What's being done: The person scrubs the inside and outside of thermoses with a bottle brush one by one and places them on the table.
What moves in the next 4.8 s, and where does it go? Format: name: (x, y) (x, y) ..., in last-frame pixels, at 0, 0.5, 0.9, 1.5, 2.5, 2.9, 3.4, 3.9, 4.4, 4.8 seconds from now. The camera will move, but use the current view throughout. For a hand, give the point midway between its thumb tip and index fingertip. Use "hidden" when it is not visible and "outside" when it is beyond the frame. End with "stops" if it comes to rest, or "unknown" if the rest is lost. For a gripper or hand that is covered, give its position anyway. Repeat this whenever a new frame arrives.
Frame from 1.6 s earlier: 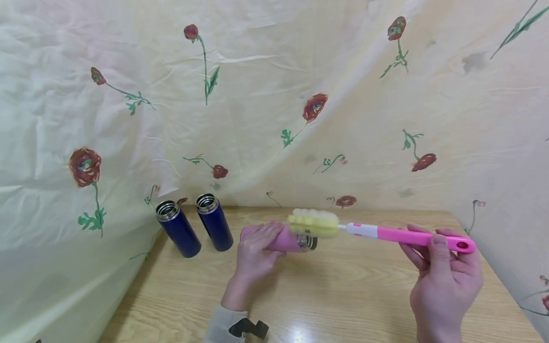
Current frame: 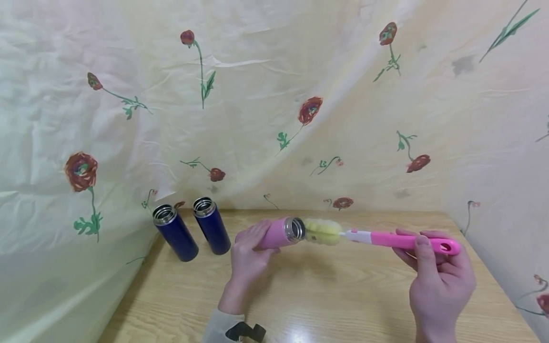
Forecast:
pink thermos: (272, 234) (270, 233) (271, 234) (276, 237) (298, 258) (296, 257) (294, 253) (294, 253) (291, 251) (288, 248)
bottle brush with pink handle and yellow sponge: (379, 239) (376, 243) (376, 248) (389, 236) (370, 227) (368, 227) (365, 229) (362, 230) (355, 236) (349, 243)
left hand: (283, 236) (282, 235) (282, 235) (288, 236) (301, 240) (300, 239) (297, 235) (296, 233) (291, 230) (288, 228)
right hand: (427, 237) (424, 237) (428, 238) (458, 236) (427, 227) (424, 229) (420, 228) (413, 228) (404, 230) (395, 232)

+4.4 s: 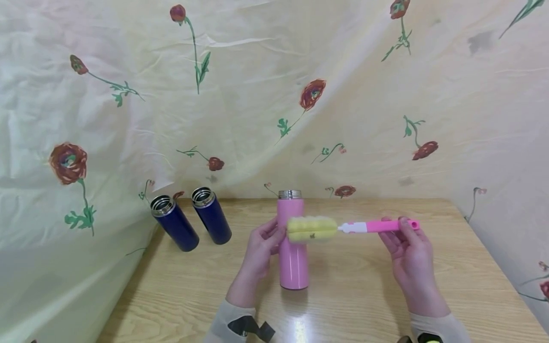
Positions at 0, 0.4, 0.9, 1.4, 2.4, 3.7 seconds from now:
pink thermos: (293, 242) (290, 239) (287, 238) (288, 238) (301, 252) (300, 249)
bottle brush with pink handle and yellow sponge: (359, 227) (353, 234) (348, 247) (347, 255) (375, 217) hidden
left hand: (293, 221) (290, 219) (287, 219) (288, 219) (305, 230) (305, 226)
right hand: (410, 221) (400, 222) (392, 226) (388, 227) (429, 219) unknown

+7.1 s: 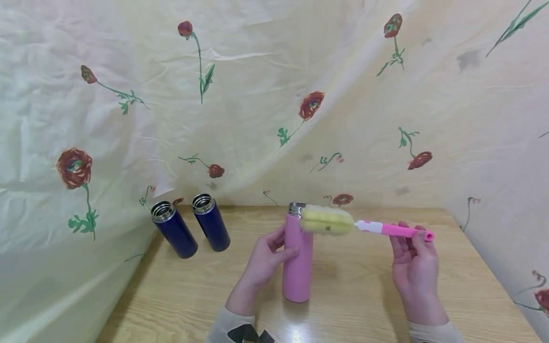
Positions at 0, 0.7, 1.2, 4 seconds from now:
pink thermos: (298, 254) (297, 256) (289, 247) (295, 253)
bottle brush with pink handle and yellow sponge: hidden (371, 227) (352, 241) hidden
left hand: (304, 234) (302, 233) (291, 225) (300, 232)

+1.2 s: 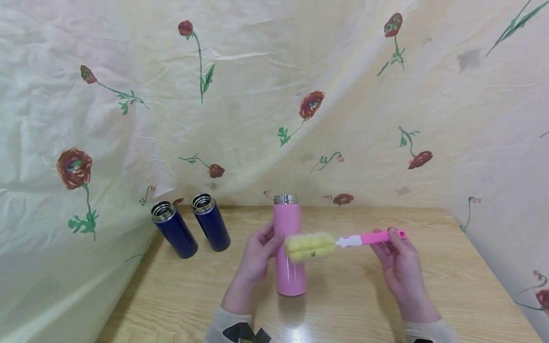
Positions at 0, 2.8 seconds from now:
left hand: (292, 225) (301, 232)

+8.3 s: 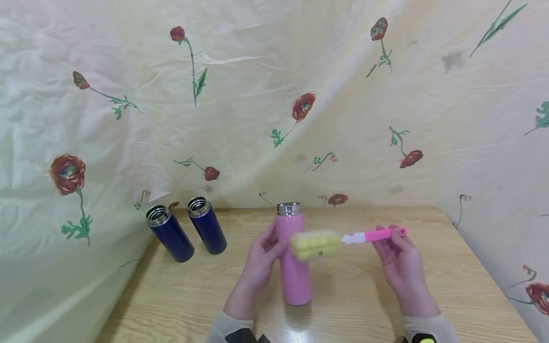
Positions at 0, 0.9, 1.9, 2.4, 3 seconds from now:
pink thermos: (293, 255) (284, 245) (288, 221) stops
bottle brush with pink handle and yellow sponge: (356, 238) (347, 264) stops
left hand: (292, 229) (280, 219) (283, 196) (285, 198) (287, 200)
right hand: (401, 228) (384, 235) (397, 250) stops

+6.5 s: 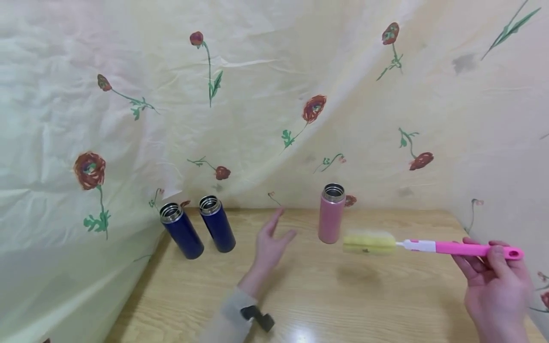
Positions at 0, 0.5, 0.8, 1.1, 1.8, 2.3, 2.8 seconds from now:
bottle brush with pink handle and yellow sponge: (431, 247) (360, 215) (330, 204) (310, 198) (292, 174) (244, 165) (212, 179)
dark blue thermos: (218, 225) (218, 225) (218, 225) (218, 224) (232, 227) stops
left hand: (297, 218) (220, 231) (216, 222) (219, 217) (234, 221) stops
right hand: (501, 242) (421, 195) (383, 180) (359, 171) (334, 148) (262, 134) (205, 157)

